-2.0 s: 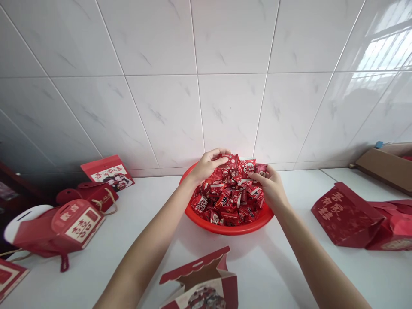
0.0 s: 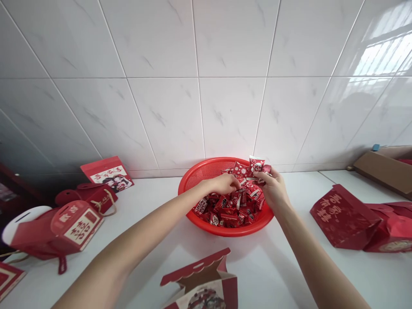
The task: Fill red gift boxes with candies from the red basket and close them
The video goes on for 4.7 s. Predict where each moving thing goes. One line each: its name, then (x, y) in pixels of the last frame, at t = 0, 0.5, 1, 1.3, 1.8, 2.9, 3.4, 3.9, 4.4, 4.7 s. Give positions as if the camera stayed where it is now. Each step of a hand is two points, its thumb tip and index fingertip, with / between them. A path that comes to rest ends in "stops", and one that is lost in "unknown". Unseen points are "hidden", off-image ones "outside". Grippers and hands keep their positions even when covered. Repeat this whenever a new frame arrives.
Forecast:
left hand: (234, 192)/(239, 194) (222, 194)/(226, 191) (225, 191)/(223, 185) (227, 193)/(224, 186) (235, 216)/(240, 211) (243, 204)/(246, 203) (236, 206)/(233, 202) (232, 220)/(230, 213) (230, 195)/(231, 187) (213, 216)/(220, 208)

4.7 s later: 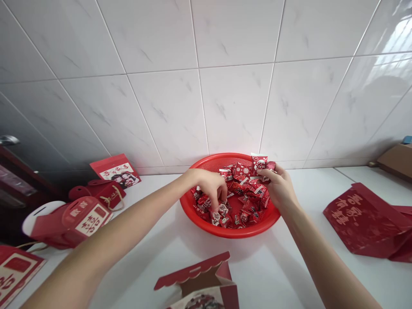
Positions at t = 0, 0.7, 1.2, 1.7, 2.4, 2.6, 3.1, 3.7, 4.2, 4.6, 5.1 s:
left hand: (216, 215)/(223, 206) (222, 190)/(225, 191) (222, 192)/(228, 182) (218, 192)/(227, 193) (217, 205)/(220, 209) (219, 194)/(225, 196) (203, 214)/(202, 211) (209, 214)/(207, 212) (206, 182)/(210, 185) (211, 192)/(214, 192) (207, 196)/(221, 193)

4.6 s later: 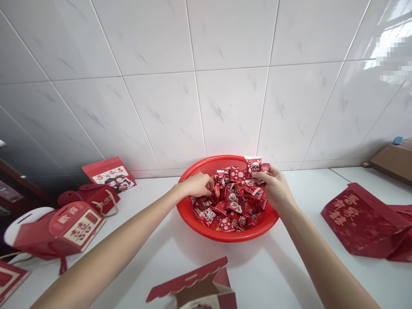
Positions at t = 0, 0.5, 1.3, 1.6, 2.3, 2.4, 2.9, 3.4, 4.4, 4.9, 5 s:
red gift box with wedding couple picture: (196, 290) (196, 290) (196, 290) (196, 290) (196, 290) (196, 290) (196, 290) (196, 290) outside (202, 306) (203, 308)
bunch of red wrapped candies: (252, 168) (251, 168) (252, 169) (252, 169) (226, 182) (222, 186) (227, 189) (288, 240) outside outside outside
small dark red wrapped candy: hidden hidden (214, 182) (203, 175) (196, 187) (192, 193) (189, 201) outside (185, 304) (182, 277) (182, 276)
left hand: (209, 195)/(212, 194) (204, 199)/(218, 195) (209, 186)/(216, 181) (201, 173)/(202, 169) (195, 192)/(198, 182) (197, 196)/(200, 185) (193, 216)/(196, 187) outside outside/(192, 306) (169, 285)/(172, 294) (169, 282)/(168, 296)
right hand: (251, 173)/(257, 171) (250, 173)/(256, 171) (250, 173)/(256, 172) (250, 174)/(259, 172) (229, 188)/(239, 188) (225, 190)/(234, 188) (231, 195)/(241, 183) (287, 255)/(282, 238) outside outside outside

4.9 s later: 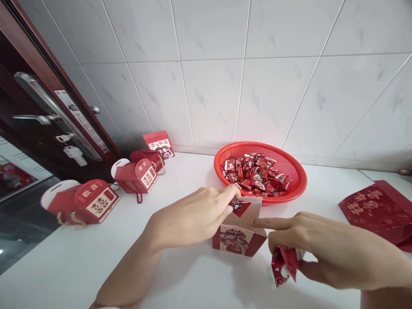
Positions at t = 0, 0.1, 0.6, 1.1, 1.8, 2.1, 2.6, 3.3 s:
red gift box with wedding couple picture: (239, 230) (239, 231) (237, 234) (241, 235) (246, 236) (249, 238) (247, 233) (247, 237)
bunch of red wrapped candies: (285, 263) (289, 270) (290, 270) (288, 202) (265, 213) (262, 212) (265, 207) (267, 231)
left hand: (229, 206)/(230, 212) (229, 205)/(227, 212) (222, 219)/(214, 232) unknown
right hand: (310, 260)/(278, 277) (316, 267)/(288, 287) (308, 265)/(285, 282) (286, 210)/(278, 195) (274, 221)/(257, 213) (271, 221)/(258, 204) (269, 217)/(256, 205) (288, 245)/(261, 229)

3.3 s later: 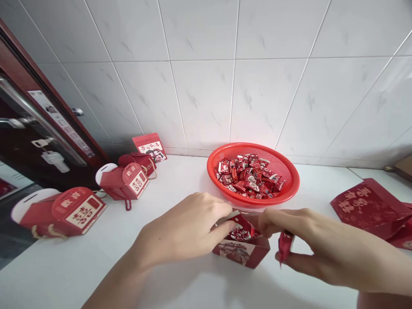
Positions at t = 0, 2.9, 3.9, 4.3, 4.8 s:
red gift box with wedding couple picture: (241, 243) (250, 233) (242, 226) stops
bunch of red wrapped candies: (261, 236) (246, 233) hidden hidden hidden
right hand: (281, 250)/(254, 235) (290, 250)/(261, 225) (263, 209)/(266, 216) (265, 205)/(266, 214) (264, 204)/(268, 216)

